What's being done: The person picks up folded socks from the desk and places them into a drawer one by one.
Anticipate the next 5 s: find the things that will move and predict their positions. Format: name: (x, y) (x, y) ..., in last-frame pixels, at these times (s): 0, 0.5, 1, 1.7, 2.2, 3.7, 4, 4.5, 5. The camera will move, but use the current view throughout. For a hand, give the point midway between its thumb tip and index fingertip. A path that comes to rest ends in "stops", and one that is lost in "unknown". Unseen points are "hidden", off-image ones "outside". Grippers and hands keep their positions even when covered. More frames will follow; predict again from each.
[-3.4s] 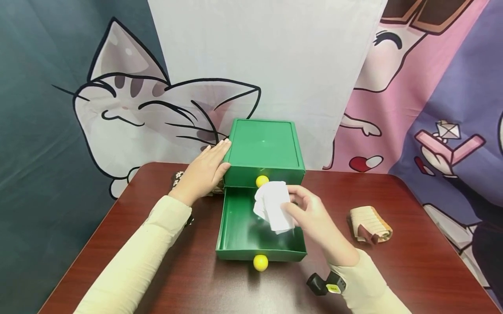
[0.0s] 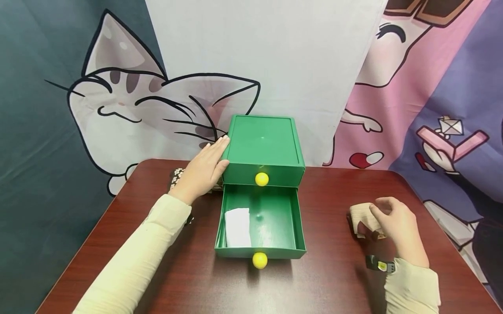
folded cream socks with maroon and orange trim: (365, 220) (365, 220) (365, 221) (362, 220) (356, 212) (324, 213) (289, 215) (263, 223) (258, 223)
right hand: (375, 205) (381, 212) (372, 218) (366, 214) (361, 205) (332, 190) (304, 193) (277, 202) (270, 204)

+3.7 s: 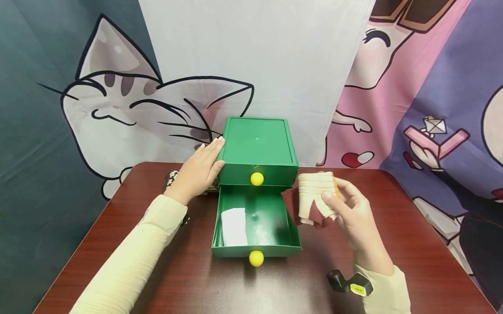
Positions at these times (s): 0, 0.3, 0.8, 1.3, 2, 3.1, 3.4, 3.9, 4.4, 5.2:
folded cream socks with maroon and orange trim: (316, 197) (287, 203) (262, 214) (258, 217) (263, 220) (264, 215) (264, 215) (264, 215) (264, 215) hidden
green drawer with yellow knob: (256, 248) (256, 248) (256, 248) (256, 248) (256, 248) (256, 248) (256, 248) (256, 248) (255, 227) (255, 196)
right hand: (325, 187) (298, 191) (272, 200) (265, 202) (273, 210) (272, 250) (261, 271) (253, 273) (253, 250) (253, 213)

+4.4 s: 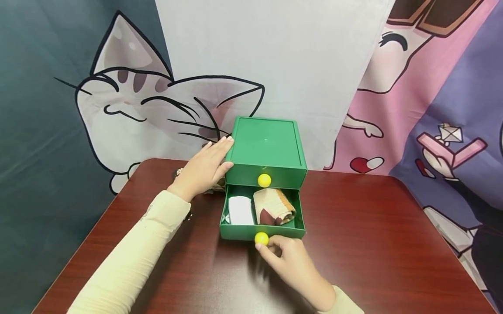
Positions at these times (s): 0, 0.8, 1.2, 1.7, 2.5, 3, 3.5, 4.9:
green drawer with yellow knob: (262, 229) (262, 198) (263, 192) stops
right hand: (259, 252) (259, 215) (259, 207) (260, 208) (320, 171) (303, 158) stops

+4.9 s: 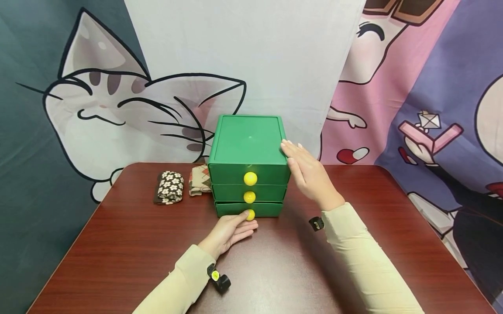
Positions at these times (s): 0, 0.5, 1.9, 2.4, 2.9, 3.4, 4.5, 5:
green drawer with yellow knob: (249, 208) (249, 218) (250, 247) (247, 259) stops
left hand: (251, 216) (251, 227) (251, 260) (247, 273) (246, 280) (219, 235) (158, 182) (159, 181)

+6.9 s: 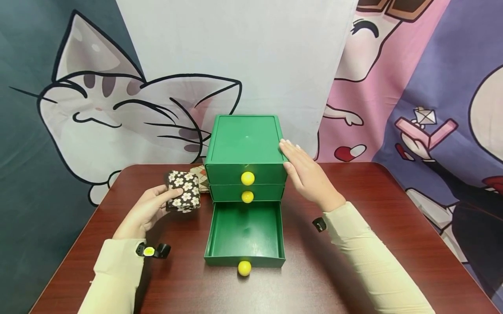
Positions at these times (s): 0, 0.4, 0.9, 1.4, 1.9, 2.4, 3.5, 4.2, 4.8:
folded dark floral socks: (183, 192) (193, 191) (212, 209) (243, 223) (261, 232) (265, 235) stops
left hand: (178, 189) (188, 191) (208, 207) (238, 219) (252, 234) (253, 238) (246, 230) (205, 198) (181, 178)

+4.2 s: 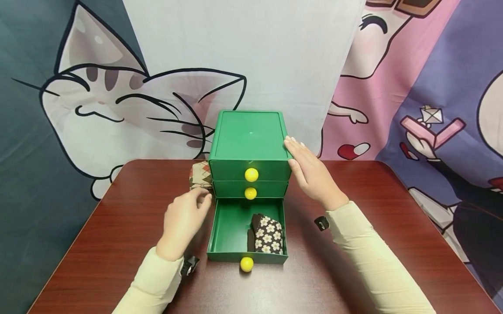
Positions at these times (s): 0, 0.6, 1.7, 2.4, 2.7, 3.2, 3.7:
folded beige argyle socks: (201, 175) (201, 175) (204, 174) (203, 175) (200, 176) (192, 177) (188, 184)
left hand: (208, 194) (184, 174) (201, 175) (198, 176) (191, 177) (184, 179) (181, 187)

